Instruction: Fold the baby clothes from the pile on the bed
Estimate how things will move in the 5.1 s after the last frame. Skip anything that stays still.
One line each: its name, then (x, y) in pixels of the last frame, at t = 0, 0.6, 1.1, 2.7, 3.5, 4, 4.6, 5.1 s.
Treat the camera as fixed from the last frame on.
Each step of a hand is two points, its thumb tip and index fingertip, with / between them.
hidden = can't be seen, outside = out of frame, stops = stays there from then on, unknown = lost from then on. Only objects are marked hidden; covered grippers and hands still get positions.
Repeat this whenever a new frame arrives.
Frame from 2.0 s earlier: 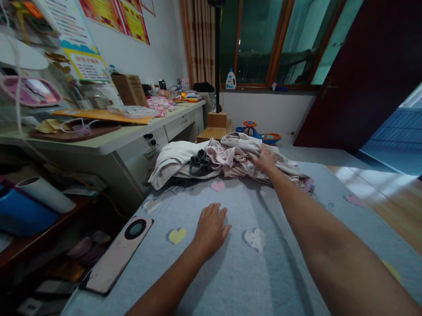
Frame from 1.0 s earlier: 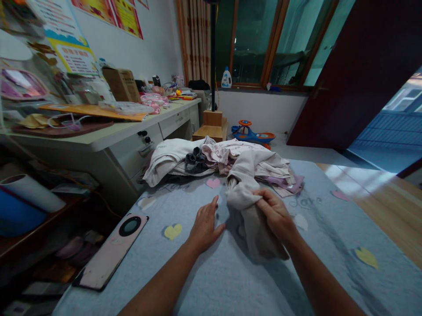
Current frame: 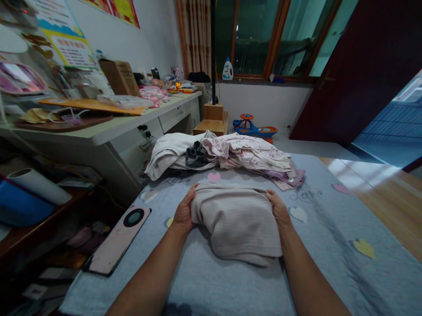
light grey ribbed long-sleeve baby shirt: (236, 219) (237, 217) (235, 213) (237, 209) (250, 211) (250, 212) (254, 212) (247, 212)
left hand: (196, 191)/(200, 185) (209, 202)/(209, 188) (188, 189)/(185, 185) (207, 208)/(201, 184) (185, 191)/(181, 181) (212, 214)/(222, 204) (218, 192)/(227, 188) (247, 214)/(247, 197)
right hand: (265, 192)/(268, 192) (259, 201)/(256, 189) (267, 193)/(268, 190) (262, 220)/(262, 202) (289, 206)/(285, 210) (275, 200)/(272, 192) (262, 173)/(264, 161) (245, 169)/(244, 149)

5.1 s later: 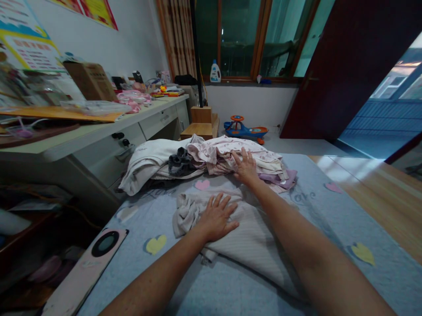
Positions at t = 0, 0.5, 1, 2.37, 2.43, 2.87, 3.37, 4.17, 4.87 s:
light grey ribbed long-sleeve baby shirt: (243, 231) (243, 231) (243, 231) (243, 231) (243, 231) (243, 231) (243, 231) (239, 228) (233, 227)
right hand: (235, 173)/(233, 153) (234, 170)/(230, 156) (236, 161)/(232, 150) (215, 155)/(212, 146) (215, 157)/(212, 148) (234, 165)/(233, 150) unknown

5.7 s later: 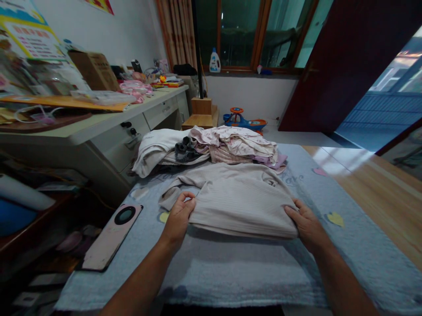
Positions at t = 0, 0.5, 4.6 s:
light grey ribbed long-sleeve baby shirt: (237, 200) (232, 214) (211, 207)
left hand: (198, 201)/(195, 199) (189, 240)/(193, 239) (198, 169)/(196, 167)
right hand: (283, 206)/(278, 200) (279, 220)/(275, 205) (230, 197)/(228, 191)

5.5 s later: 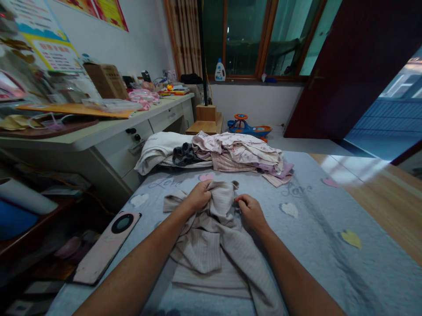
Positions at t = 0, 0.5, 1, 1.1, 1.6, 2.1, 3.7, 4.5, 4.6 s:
light grey ribbed long-sleeve baby shirt: (214, 233) (229, 229) (223, 214) (224, 212) (230, 208) (228, 212) (228, 213) (230, 227) (231, 228)
left hand: (214, 196)/(220, 189) (227, 198)/(231, 190) (195, 183)/(197, 184) (190, 179)/(192, 180) (200, 176)/(202, 170) (191, 206)/(196, 195) (197, 238)/(202, 230) (185, 243)/(189, 230) (185, 245)/(188, 230)

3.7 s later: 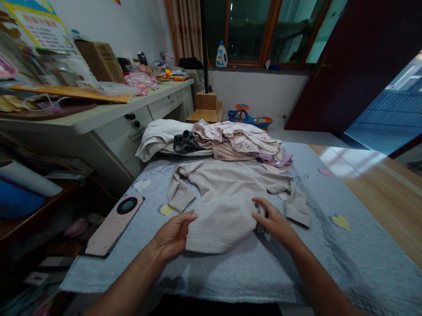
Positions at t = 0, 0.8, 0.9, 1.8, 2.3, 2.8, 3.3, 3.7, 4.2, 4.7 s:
light grey ribbed long-sleeve baby shirt: (228, 197) (229, 211) (230, 212) (223, 216) (227, 214) (227, 212) (231, 214) stops
left hand: (198, 218)/(203, 212) (188, 222)/(190, 212) (187, 224)/(190, 212) (174, 188)/(177, 174) (178, 170)/(182, 165) (211, 165)/(211, 162) (221, 179)/(219, 167) (218, 196)/(218, 184) (195, 211)/(197, 194) (197, 204)/(203, 193)

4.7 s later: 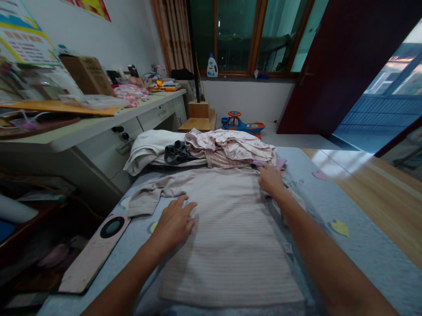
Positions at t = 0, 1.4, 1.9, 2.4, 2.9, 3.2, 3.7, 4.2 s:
light grey ribbed long-sleeve baby shirt: (229, 226) (227, 217) (228, 216) (224, 220) stops
left hand: (191, 219)/(196, 206) (222, 171)/(218, 163) (215, 166)/(216, 166) (222, 185)/(221, 176) (221, 188)/(218, 179) (219, 189)/(215, 179) (213, 145)/(209, 141) unknown
right hand: (262, 176)/(257, 171) (239, 163)/(235, 156) (237, 171)/(234, 162) (234, 187)/(234, 178) (226, 187)/(228, 176) (230, 184)/(234, 174) stops

